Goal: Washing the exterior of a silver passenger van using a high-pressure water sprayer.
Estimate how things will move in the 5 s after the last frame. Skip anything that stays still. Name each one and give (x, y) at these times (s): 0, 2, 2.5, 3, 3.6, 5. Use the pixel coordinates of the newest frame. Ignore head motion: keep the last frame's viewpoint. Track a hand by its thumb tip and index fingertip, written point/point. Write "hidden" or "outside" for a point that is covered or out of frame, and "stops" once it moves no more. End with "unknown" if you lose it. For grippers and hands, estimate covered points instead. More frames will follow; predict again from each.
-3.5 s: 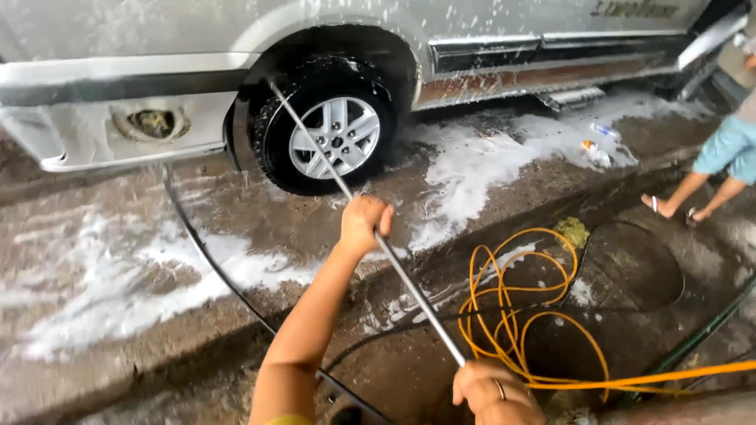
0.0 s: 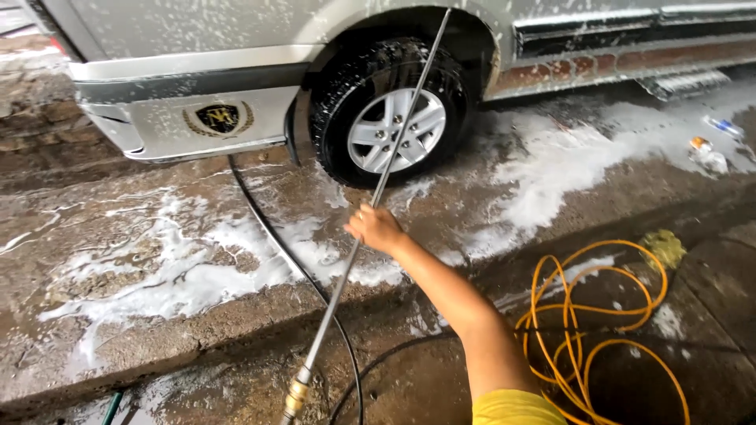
metal pressure washer wand: (366, 218) (446, 257) (451, 268) (447, 243) (473, 278) (516, 187)

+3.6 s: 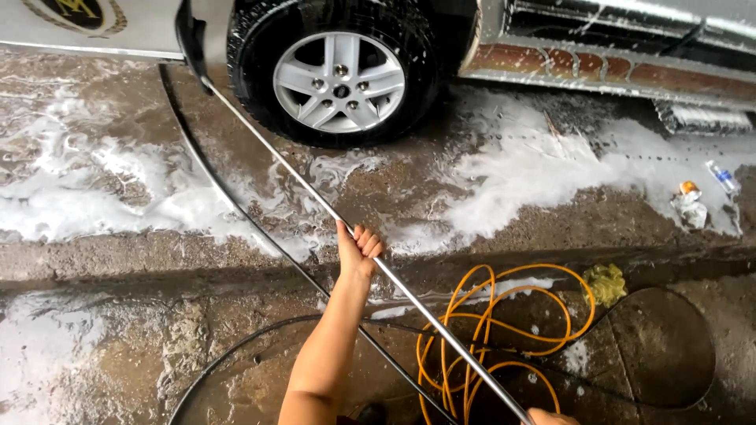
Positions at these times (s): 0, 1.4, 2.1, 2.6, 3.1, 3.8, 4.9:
metal pressure washer wand: (372, 254) (395, 156) (486, 185) (491, 201) (451, 224) (410, 388) hidden
black pressure hose: (283, 251) (283, 251) (283, 251) (283, 251) (283, 251) (283, 251) (134, 408)
left hand: (336, 217)/(354, 239) (385, 102)/(390, 105) (490, 139)/(497, 142) (501, 155)/(503, 159) (474, 170)/(468, 180) (467, 270)/(485, 281) outside
right hand: (515, 410)/(524, 418) (439, 244)/(434, 261) (513, 278)/(503, 288) (488, 269)/(491, 285) (419, 296)/(432, 314) outside unknown

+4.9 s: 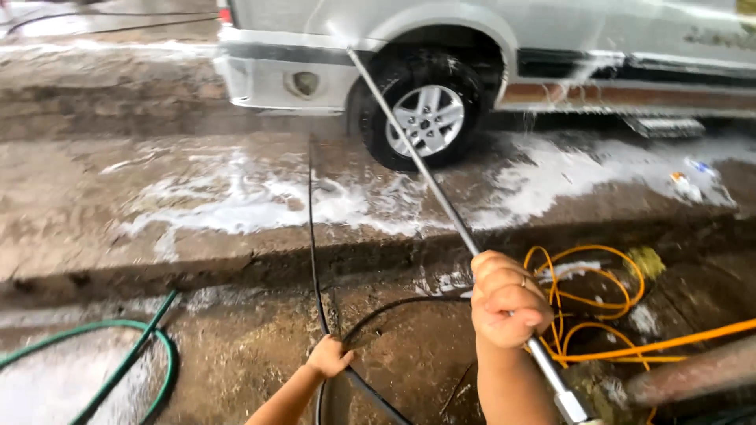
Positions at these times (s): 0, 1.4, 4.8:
metal pressure washer wand: (464, 234) (374, 280) outside
black pressure hose: (331, 348) (284, 169) (284, 169)
left hand: (355, 355)/(341, 357) outside (99, 171)/(99, 129)
right hand: (535, 324)/(496, 305) (358, 269)/(353, 253) outside

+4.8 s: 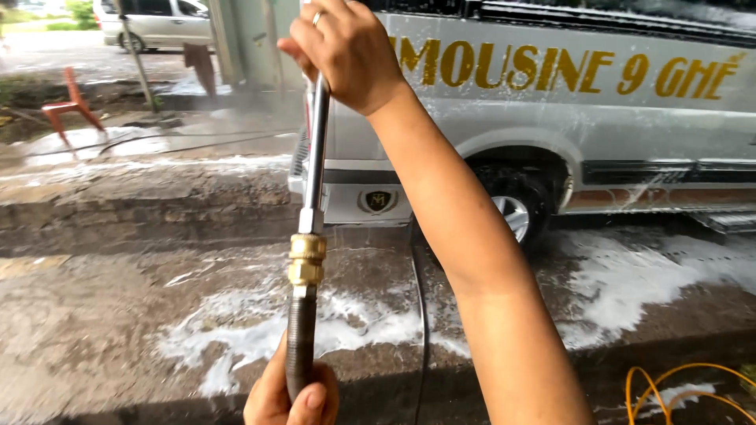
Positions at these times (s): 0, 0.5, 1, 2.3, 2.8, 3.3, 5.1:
metal pressure washer wand: (319, 118) (365, 86) (383, 86) (505, 100) (488, 101) (553, 112) (425, 305)
left hand: (317, 389)/(298, 317) (336, 279)/(335, 227) (354, 272)/(355, 216) (454, 299)/(452, 238) (448, 302)/(448, 238) (489, 306)/(492, 240) unknown
right hand: (284, 45)/(309, 44) outside/(374, 7) outside (515, 20)/(523, 22) (484, 12)/(500, 24) (564, 29)/(576, 34) (404, 268)/(408, 279)

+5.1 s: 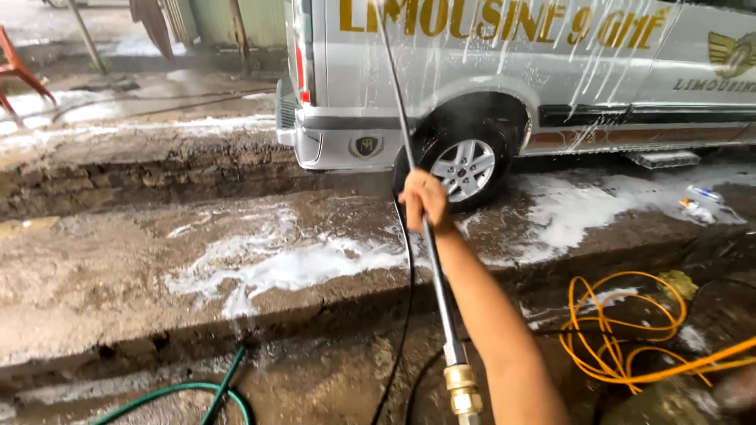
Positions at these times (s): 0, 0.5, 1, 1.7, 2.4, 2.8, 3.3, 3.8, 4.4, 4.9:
metal pressure washer wand: (423, 213) (428, 244) (508, 236) (486, 236) (591, 205) (547, 195) (545, 214) (633, 250) (486, 245) (592, 273)
right hand: (407, 184)/(409, 194) (412, 211)/(412, 224) (498, 204)/(492, 218) (461, 205)/(462, 216) (571, 177)/(570, 187) (527, 168)/(526, 176) (523, 188)/(528, 199) (627, 220)/(600, 227) (483, 227)/(471, 233) (595, 241)/(573, 252)

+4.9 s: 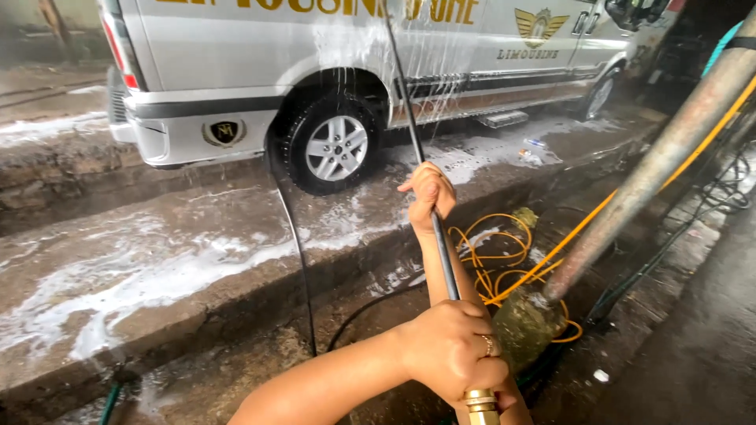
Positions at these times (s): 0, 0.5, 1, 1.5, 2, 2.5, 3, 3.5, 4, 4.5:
metal pressure washer wand: (431, 207) (502, 213) (439, 219) (380, 240) (423, 223) (317, 284) (345, 248) (454, 203) (471, 209) (505, 135)
left hand: (507, 403)/(475, 372) (566, 419)/(538, 380) (535, 406)/(505, 378) (505, 388)/(474, 371) (528, 405)/(510, 379) (457, 382)/(420, 375) (481, 377)/(472, 373) (560, 373)/(547, 368) (567, 311)/(543, 295) (569, 246)/(565, 232)
right hand: (430, 182)/(422, 195) (507, 196)/(492, 210) (446, 200)/(430, 217) (379, 221)/(370, 234) (435, 208)/(424, 224) (320, 264)/(319, 279) (339, 230)/(345, 245) (444, 179)/(446, 196) (466, 198)/(462, 212) (498, 122)/(492, 137)

